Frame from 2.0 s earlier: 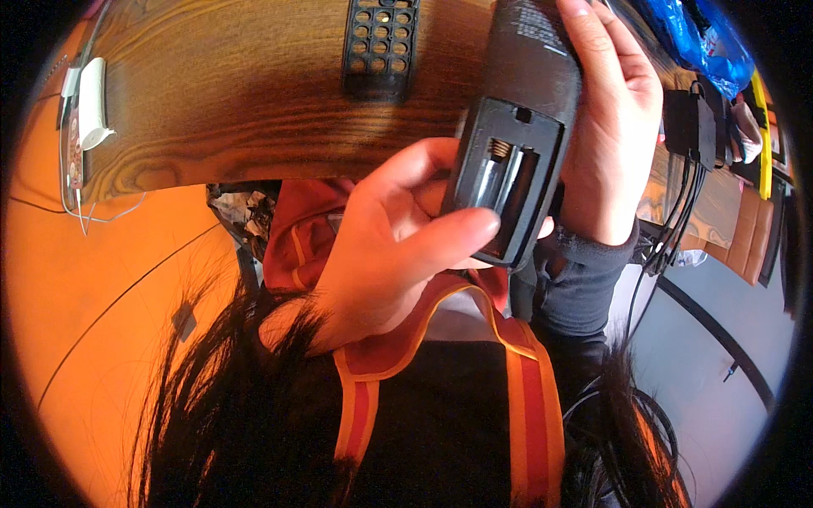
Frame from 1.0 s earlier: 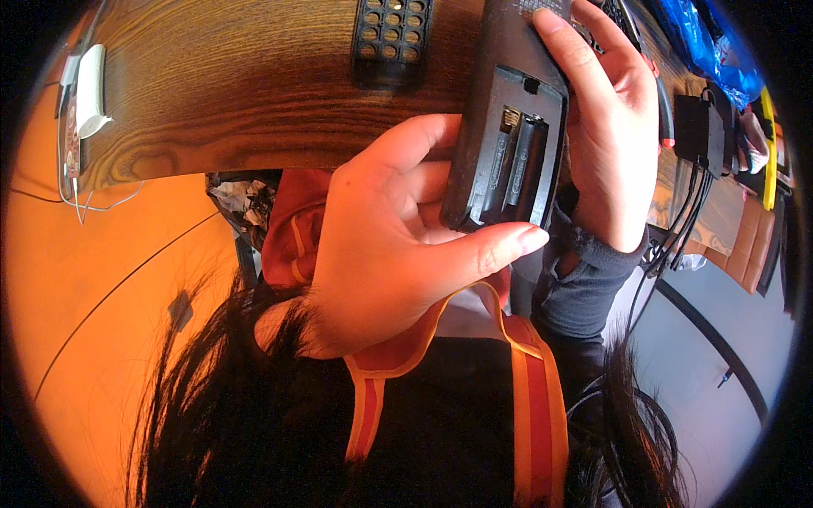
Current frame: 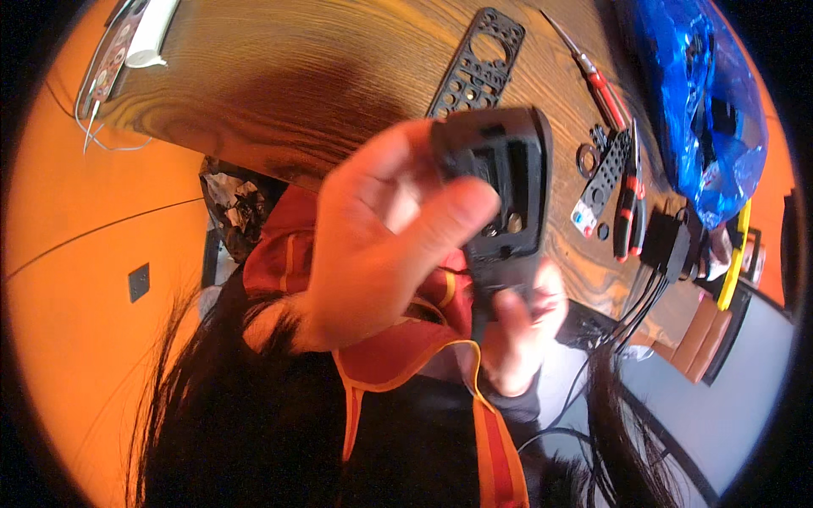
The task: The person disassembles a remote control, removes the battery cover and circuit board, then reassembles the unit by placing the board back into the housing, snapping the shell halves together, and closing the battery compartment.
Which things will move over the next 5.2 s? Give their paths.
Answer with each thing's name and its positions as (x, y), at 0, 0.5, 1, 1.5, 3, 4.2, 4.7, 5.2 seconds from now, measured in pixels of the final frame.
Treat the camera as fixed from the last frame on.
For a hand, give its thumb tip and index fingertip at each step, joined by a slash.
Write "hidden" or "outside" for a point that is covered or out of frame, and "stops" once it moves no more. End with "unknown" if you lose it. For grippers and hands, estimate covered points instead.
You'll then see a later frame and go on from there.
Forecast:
black remote back housing: (499, 222) (482, 261) (483, 268) (486, 269) (493, 268) (552, 236) (637, 248) (631, 236)
remote circuit board: hidden hidden hidden hidden hidden (479, 219) (511, 230) (521, 245)
left hand: (478, 181)/(493, 128) (491, 208)/(500, 184) (499, 212)/(502, 195) (504, 218)/(512, 192) (461, 180)/(513, 189) (454, 176)/(477, 131) (477, 243)/(515, 216) (486, 264)/(516, 246)
right hand: (486, 295)/(522, 300) (465, 309)/(549, 225) (469, 310)/(555, 219) (478, 314)/(561, 218) (568, 199)/(572, 170) (562, 276)/(571, 193) (554, 277)/(645, 190) (511, 265)/(632, 181)

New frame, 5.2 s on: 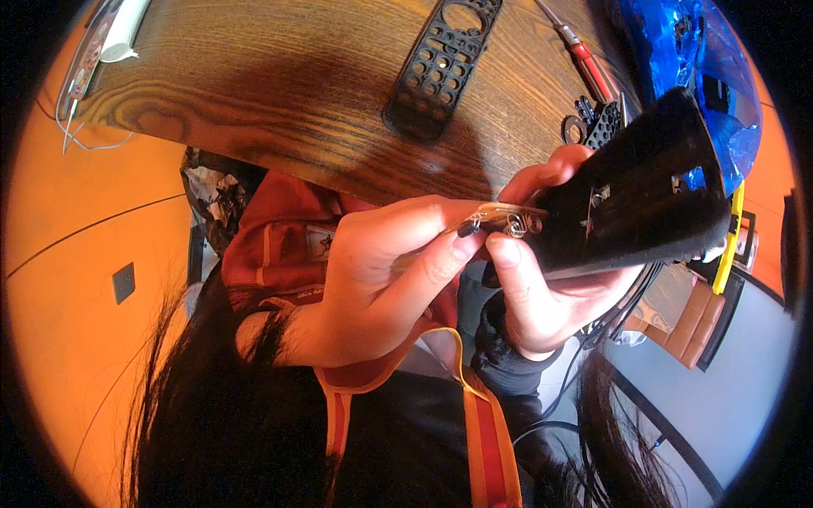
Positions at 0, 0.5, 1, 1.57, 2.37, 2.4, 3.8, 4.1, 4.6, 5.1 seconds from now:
black remote back housing: (622, 203) (592, 228) (569, 234) (559, 238) (584, 206) (589, 205) (569, 210) (563, 209) (553, 215) (549, 207)
remote circuit board: (498, 218) (450, 213) (447, 192) (466, 203) (499, 222) (503, 221) (523, 211) (521, 208) (539, 210) hidden
left hand: (459, 240)/(493, 220) (413, 167)/(476, 175) (426, 180)/(427, 84) (470, 221)/(436, 88) (475, 291)/(479, 136) (474, 289)/(477, 137) (524, 283)/(500, 173) (525, 277)/(506, 184) (518, 281)/(529, 192) (498, 265)/(523, 189)
right hand: (486, 239)/(620, 145) (664, 248)/(583, 173) (643, 231)/(532, 210) (618, 233)/(520, 202) (571, 292)/(505, 183) (569, 289)/(508, 181) (575, 295)/(513, 196) (557, 279)/(500, 193) (563, 317)/(523, 202) (499, 269)/(533, 188)

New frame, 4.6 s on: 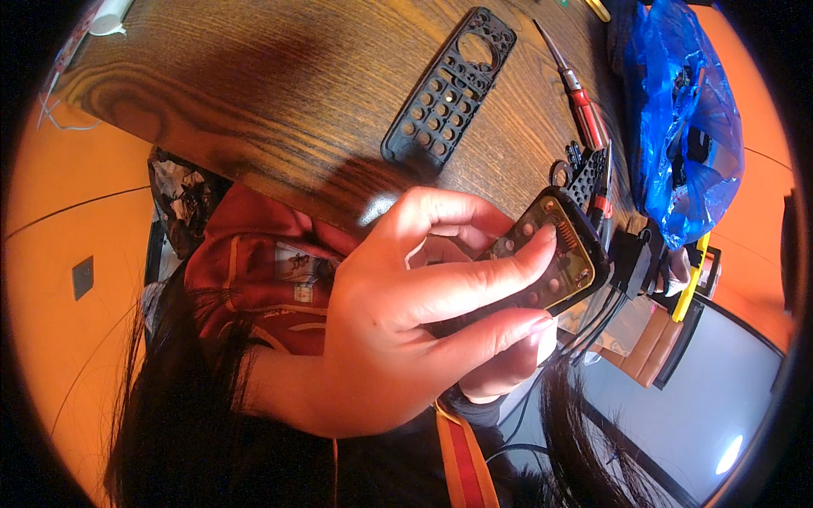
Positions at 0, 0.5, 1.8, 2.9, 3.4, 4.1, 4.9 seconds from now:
black remote back housing: (546, 267) (543, 259) (486, 221) (508, 253) (510, 272) (555, 248) (551, 206)
left hand: (506, 325)/(530, 247) (492, 313)/(525, 244) (443, 159)/(490, 131) (493, 256)/(515, 193) (503, 253)/(521, 221) (504, 305)/(510, 209) (473, 298)/(482, 262)
right hand: (546, 359)/(517, 251) (489, 313)/(525, 234) (548, 292)/(557, 203) (516, 316)/(538, 278) (534, 305)/(541, 263) (574, 276)/(580, 238) (522, 268)/(548, 232)

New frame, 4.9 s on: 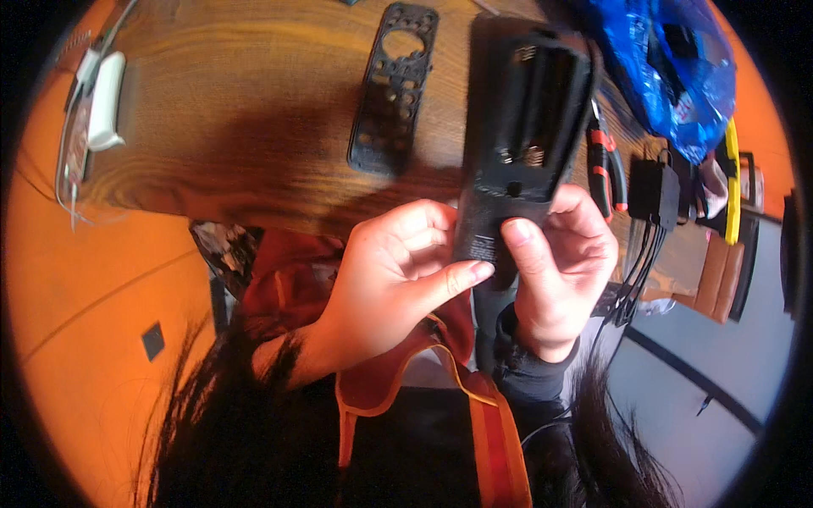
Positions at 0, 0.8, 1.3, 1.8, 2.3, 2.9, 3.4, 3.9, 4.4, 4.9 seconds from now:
black remote back housing: (518, 159) (339, 192) (233, 162) (251, 126) (269, 124) (314, 128) stops
remote circuit board: hidden (339, 191) (233, 157) (251, 126) (269, 124) (314, 127) (316, 125) (316, 125) (311, 118) (311, 118)
black rubber keypad mat: (568, 135) (568, 135) (568, 135) (568, 135) (568, 135) (554, 148) (557, 157) (600, 126) (462, 174) (446, 189)
left hand: (474, 271)/(475, 234) (309, 213)/(320, 164) (226, 181)/(236, 140) (236, 146)/(234, 112) (224, 167)/(233, 114) (262, 156)/(267, 74) (263, 158)/(265, 76) (261, 152)/(260, 78) (354, 224)/(377, 194) (357, 234)/(378, 213)
right hand: (499, 229)/(518, 186) (536, 217)/(559, 186) unknown

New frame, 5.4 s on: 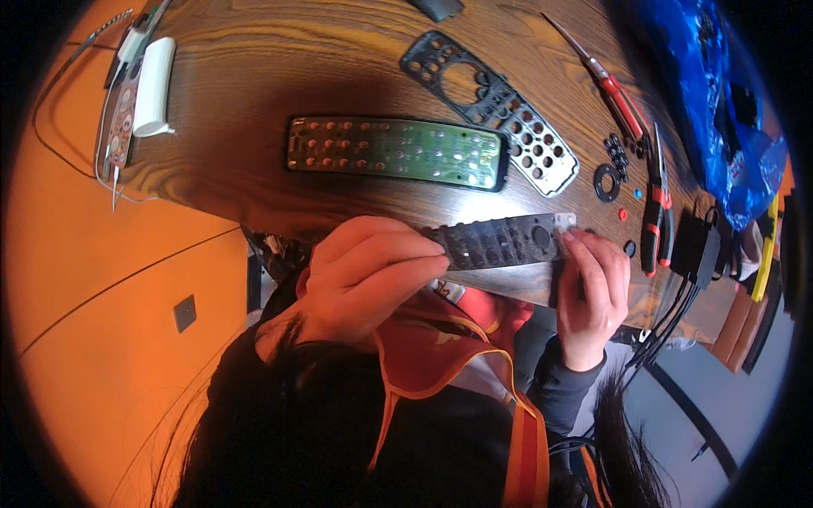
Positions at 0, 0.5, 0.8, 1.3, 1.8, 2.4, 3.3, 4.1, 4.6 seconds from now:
black rubber keypad mat: (502, 241) (421, 169) (400, 152) (392, 146) (385, 145) (388, 143) (389, 150) (397, 154) (395, 154)
left hand: (414, 286)/(433, 258) (320, 165)/(315, 143) (319, 138)/(311, 120) (300, 142)/(290, 125) (287, 171)/(289, 162) (290, 168)/(290, 155) (324, 180)/(295, 128) (306, 184)/(286, 122) (300, 185)/(280, 118)
right hand: (567, 260)/(570, 239) (544, 183)/(556, 153) (511, 151)/(522, 127) (524, 163)/(544, 140) (513, 204)/(516, 178) (521, 204)/(506, 177) (494, 211)/(502, 159) (533, 210)/(538, 203) (506, 217)/(511, 212)

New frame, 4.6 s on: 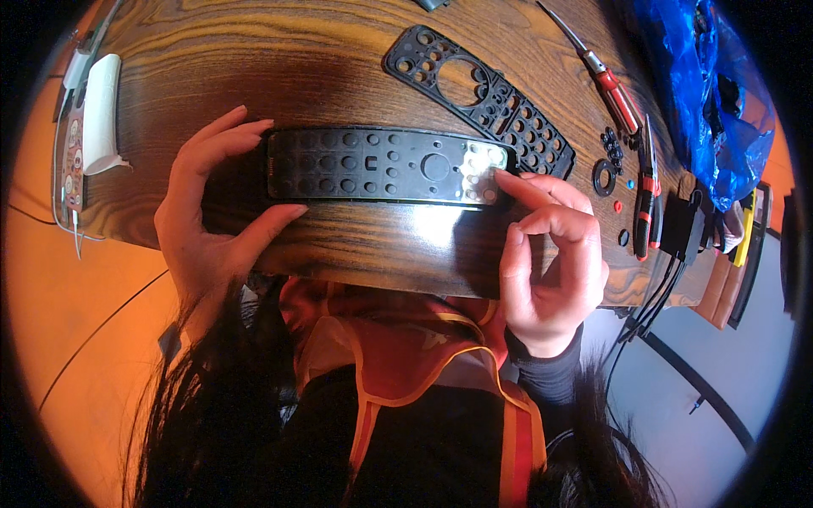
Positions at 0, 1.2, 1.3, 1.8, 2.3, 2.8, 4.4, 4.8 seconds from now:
black rubber keypad mat: (391, 166) (376, 163) (377, 163) (369, 165) (388, 168) (388, 169) (372, 165) (372, 165)
black perforated remote faceplate: (483, 99) (483, 99) (483, 99) (483, 99) (483, 99) (483, 99) (516, 95) (500, 255)
left hand: (280, 206)/(250, 133) (306, 202)/(274, 145) (307, 202)/(274, 146) (308, 200)/(264, 139) (286, 208)/(255, 155) (293, 212)/(266, 165) (299, 205)/(256, 143) (391, 279)/(411, 242)
right hand: (512, 224)/(522, 221) (518, 235)/(523, 230) (518, 238)/(519, 234) (505, 239)/(509, 235) (525, 232)/(538, 230) (483, 216)/(495, 196) (580, 159)/(604, 161) (570, 196)/(597, 206)

